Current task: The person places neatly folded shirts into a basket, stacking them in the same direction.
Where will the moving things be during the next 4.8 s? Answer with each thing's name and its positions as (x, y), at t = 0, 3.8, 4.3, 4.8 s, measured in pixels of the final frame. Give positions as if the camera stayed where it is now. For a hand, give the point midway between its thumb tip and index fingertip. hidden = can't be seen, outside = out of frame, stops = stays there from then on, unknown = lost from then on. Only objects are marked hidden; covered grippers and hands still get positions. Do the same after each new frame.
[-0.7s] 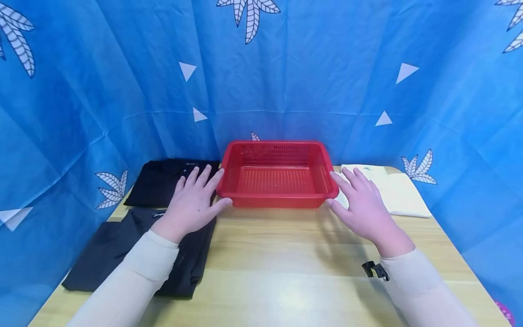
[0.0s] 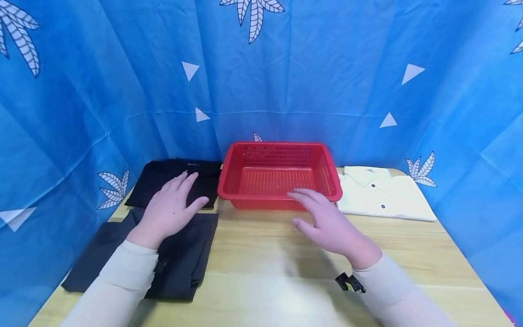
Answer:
folded dark gray polo shirt: (142, 253) (154, 254) (155, 242) (160, 226)
left hand: (197, 187) (118, 218) unknown
right hand: (286, 207) (195, 242) (200, 231) (205, 213)

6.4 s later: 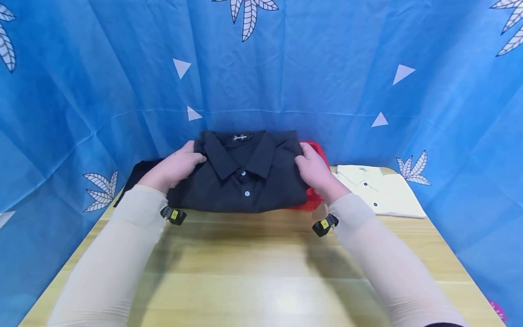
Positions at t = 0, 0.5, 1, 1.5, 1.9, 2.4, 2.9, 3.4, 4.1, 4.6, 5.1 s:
folded dark gray polo shirt: (244, 173) (259, 158) (265, 160) (270, 170) (272, 175) stops
left hand: (199, 148) (213, 136) (220, 138) (230, 147) (233, 158) (237, 163) (239, 166) (241, 168) (231, 173) (195, 167) (164, 172)
right hand: (291, 149) (307, 138) (307, 144) (307, 154) (307, 163) (305, 165) (306, 167) (301, 170) (270, 169) (230, 192) (199, 215)

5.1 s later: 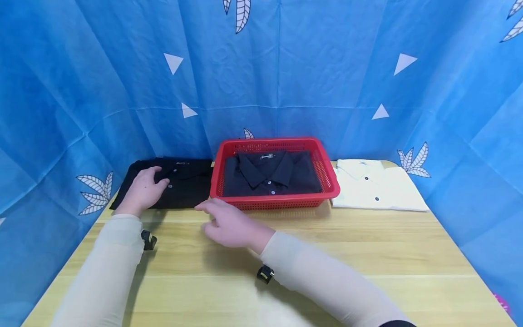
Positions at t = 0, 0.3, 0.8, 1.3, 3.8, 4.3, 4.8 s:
folded black polo shirt: (167, 183) (167, 183) (167, 183) (168, 184) (163, 208) stops
left hand: (159, 172) (145, 176) (132, 183) (125, 189) unknown
right hand: (195, 217) (193, 216) (192, 207) (194, 202) (193, 211) (195, 206) (189, 210)

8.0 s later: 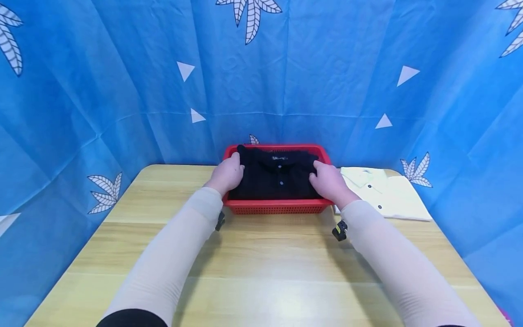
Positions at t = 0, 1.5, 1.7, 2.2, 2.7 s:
left hand: (238, 161) (239, 171) (247, 172) (296, 183) unknown
right hand: (309, 170) (318, 170) (324, 169) (352, 176) unknown

